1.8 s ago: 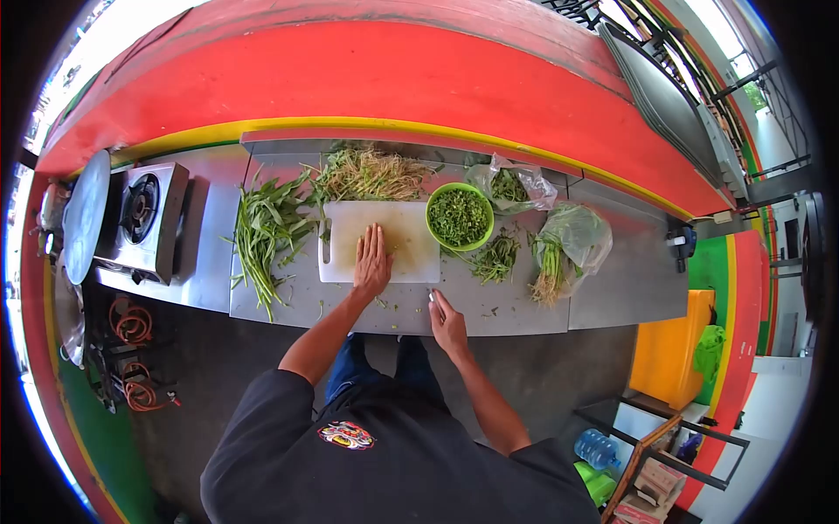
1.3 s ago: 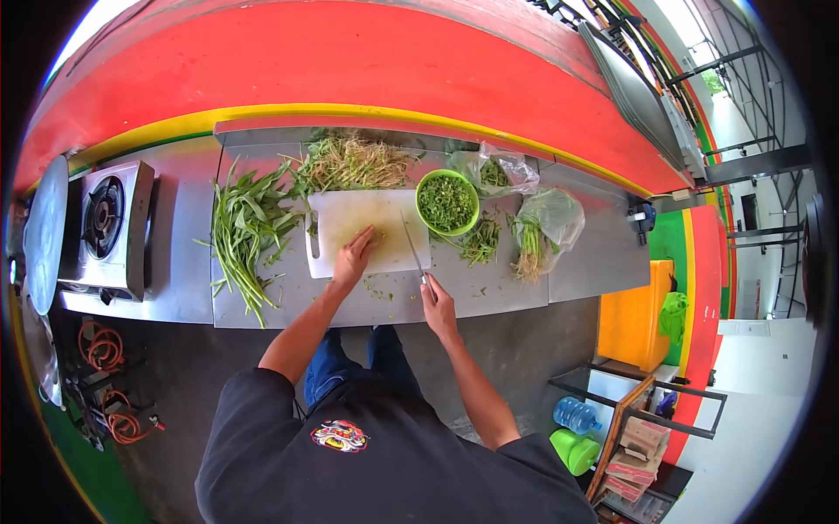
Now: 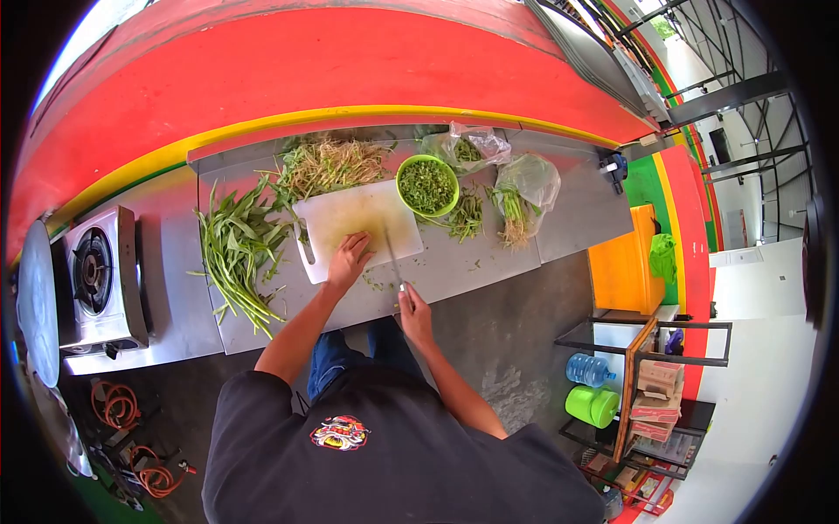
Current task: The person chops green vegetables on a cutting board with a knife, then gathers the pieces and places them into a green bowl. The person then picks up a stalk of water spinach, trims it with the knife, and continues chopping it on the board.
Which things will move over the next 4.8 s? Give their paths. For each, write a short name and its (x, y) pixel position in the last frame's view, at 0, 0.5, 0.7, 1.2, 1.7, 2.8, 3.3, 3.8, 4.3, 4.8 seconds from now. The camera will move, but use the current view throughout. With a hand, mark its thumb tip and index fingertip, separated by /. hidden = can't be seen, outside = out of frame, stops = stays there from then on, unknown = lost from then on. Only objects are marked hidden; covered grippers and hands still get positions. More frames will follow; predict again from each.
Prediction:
kitchen knife: (395, 265) (383, 268) (386, 270) (398, 264) (457, 222) (455, 221) (412, 231) (437, 240) (472, 205) (474, 208)
small heap of chopped greens: (366, 246) (362, 243) (362, 240) (372, 227) (447, 186) hidden hidden hidden hidden hidden
left hand: (372, 251)/(369, 232) (364, 248)/(364, 231) (365, 248)/(367, 235) (373, 230)/(377, 224) (450, 187)/(455, 174) (392, 217)/(369, 200) (363, 231)/(361, 219) (365, 213)/(365, 212) (474, 216)/(479, 206) (444, 181)/(440, 167)
right hand: (401, 290)/(406, 282) (393, 294)/(397, 283) (395, 294)/(398, 283) (413, 290)/(402, 286) (468, 235)/(468, 246) (479, 238)/(464, 236) (435, 252)/(427, 243) (451, 263)/(442, 255) (485, 233)/(486, 216) (485, 233)/(488, 215)

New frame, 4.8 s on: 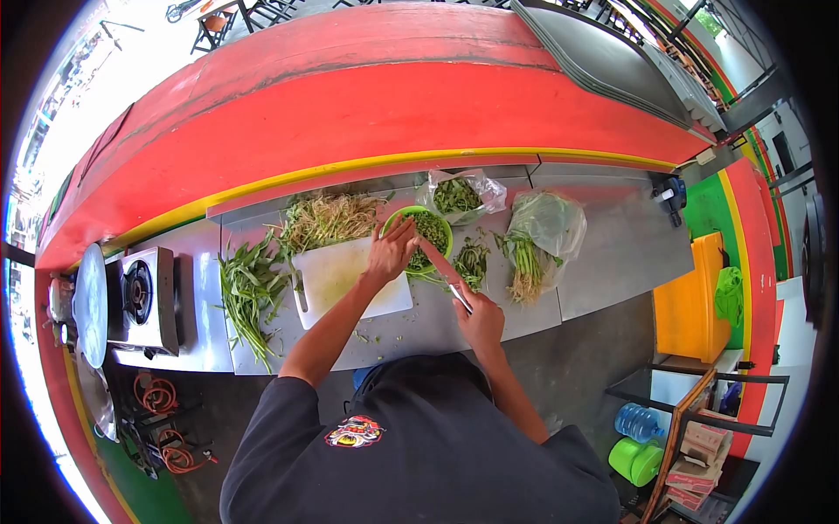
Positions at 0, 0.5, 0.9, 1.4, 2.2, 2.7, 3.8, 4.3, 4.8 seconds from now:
kitchen knife: (446, 270) (444, 280) (410, 276) (320, 296) (317, 320) (339, 330) (307, 321) (330, 306) (346, 315)
leafy water spinach stalk: hidden hidden hidden hidden hidden (231, 318) (283, 310) (291, 304) (309, 269)
left hand: (418, 240)/(417, 223) (402, 245)/(397, 230) (283, 295)/(290, 303) (252, 325)/(247, 326) (256, 327)/(250, 326) (227, 312)/(230, 312) (288, 319)/(296, 317) (314, 322)/(315, 309) (330, 291)/(326, 280)
right hand: (457, 299)/(463, 278) (454, 311)/(464, 294) (419, 305)/(409, 306) (332, 321)/(330, 325) (327, 346)/(324, 348) (345, 358)/(341, 357) (300, 352)/(309, 352) (315, 338)/(330, 334) (349, 342)/(347, 348)

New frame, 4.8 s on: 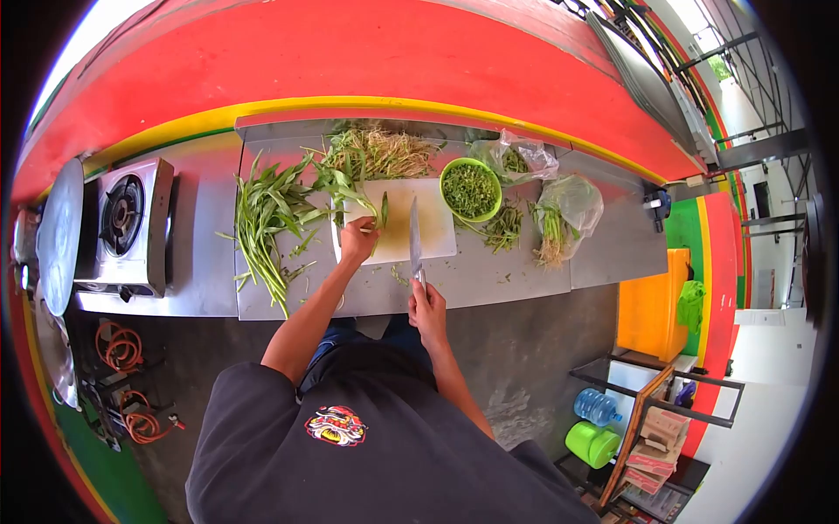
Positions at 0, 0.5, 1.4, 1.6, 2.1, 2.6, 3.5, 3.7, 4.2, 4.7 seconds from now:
kitchen knife: (416, 249) (393, 280) (394, 277) (406, 273) (410, 270) (392, 272) (393, 271) (393, 270) (389, 268) (393, 260)
leafy water spinach stalk: (357, 200) (359, 202) (352, 195) (368, 185) (387, 207) stops
left hand: (378, 227)/(373, 215) (375, 227)/(371, 221) (372, 211)/(375, 211) (377, 210)/(380, 207) (373, 237)/(368, 232) (373, 240)/(369, 232) stops
right hand: (416, 278)/(409, 286) (405, 309)/(394, 308) (402, 309)/(398, 314) (410, 299)/(404, 304) (416, 305)/(409, 311) (405, 299)/(397, 303) (409, 284)/(398, 295) (406, 287)/(397, 295) (400, 293)/(396, 297) (402, 286)/(397, 289)

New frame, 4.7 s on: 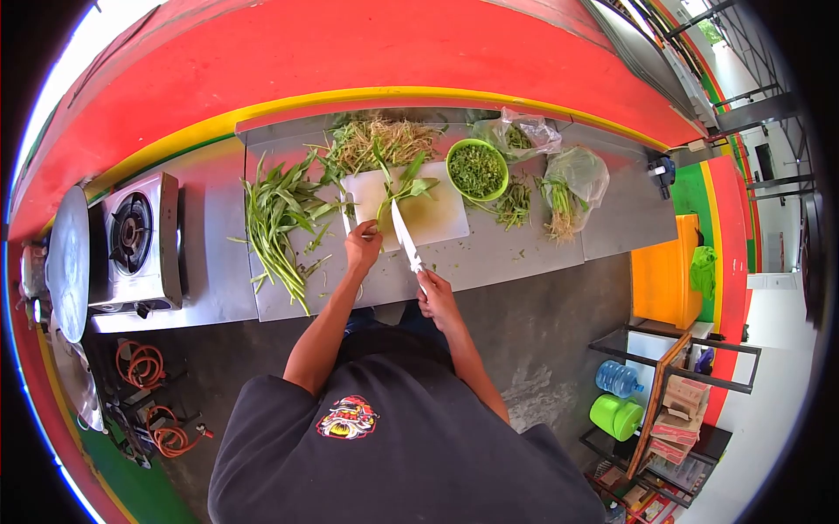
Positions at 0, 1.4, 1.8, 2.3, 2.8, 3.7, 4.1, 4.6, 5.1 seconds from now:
kitchen knife: (408, 245) (396, 255) (400, 254) (401, 253) (397, 251) (401, 255) (402, 256) (406, 262) (399, 257)
left hand: (380, 231)/(375, 218) (376, 229)/(376, 221) (373, 230)/(374, 221) (367, 235)/(364, 223) (370, 241)/(366, 229) (374, 240)/(373, 229) (380, 248)/(378, 236) (371, 248)/(368, 235) (363, 246)/(367, 231)

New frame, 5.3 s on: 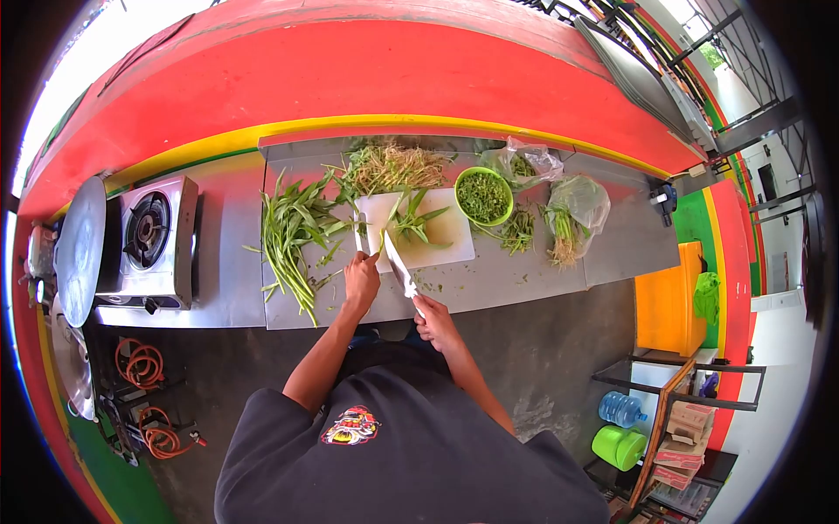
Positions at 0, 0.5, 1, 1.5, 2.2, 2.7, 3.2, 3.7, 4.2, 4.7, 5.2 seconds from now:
kitchen knife: (401, 271) (404, 268) (407, 270) (417, 260) (482, 223) (521, 232) (532, 231) (533, 237) (538, 242) stops
leafy water spinach stalk: (397, 220) (398, 219) (397, 221) (422, 205) stops
short green stem piece: hidden hidden hidden hidden (437, 228) (480, 224) (501, 223) (501, 225) (498, 222) stops
left hand: (372, 263)/(378, 252) (370, 261)/(377, 250) (373, 261)/(377, 248) (379, 256)/(375, 241) (449, 231)/(443, 230) (489, 224)/(479, 210) (501, 218)/(493, 199) (502, 222)/(492, 205) (500, 222)/(494, 209) stops
right hand: (415, 295)/(409, 295) (420, 289)/(416, 293) (419, 289)/(422, 282) (432, 285)/(428, 280) (506, 258)/(493, 252) (551, 271)/(538, 256) (561, 270)/(548, 255) (562, 274)/(552, 256) (568, 280)/(557, 261) stops

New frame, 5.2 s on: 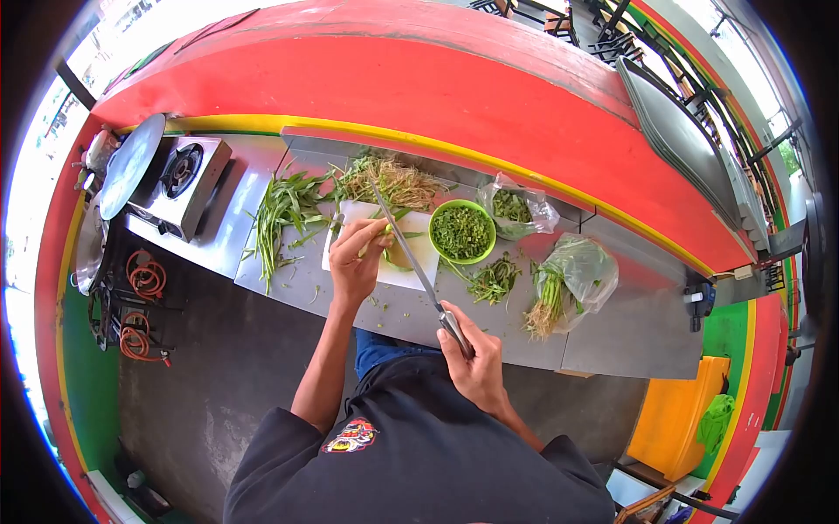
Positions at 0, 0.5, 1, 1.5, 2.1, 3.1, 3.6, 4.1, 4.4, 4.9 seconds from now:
kitchen knife: (421, 272) (416, 272) (418, 266) (423, 263) (432, 259) (436, 258) (425, 263) (425, 267) (426, 262) (432, 256)
short green stem piece: (384, 233) (386, 229) (387, 230) (389, 229) (398, 232) (409, 231) (397, 236) (399, 241) (410, 240) (421, 231)
left hand: (386, 234)/(388, 218) (387, 228)/(390, 221) (394, 229)/(390, 217) (396, 228)/(392, 217) (409, 228)/(406, 216) (412, 234)/(413, 218) (406, 237)/(404, 222) (408, 245)/(405, 231) stops
right hand: (442, 330)/(446, 301) (434, 325)/(440, 295) (437, 318)/(442, 291) (441, 318)/(446, 290) (450, 314)/(455, 287) (453, 318)/(457, 292) (443, 317)/(446, 293) (441, 318)/(445, 293) (440, 313)/(444, 290) (446, 306)/(450, 282)

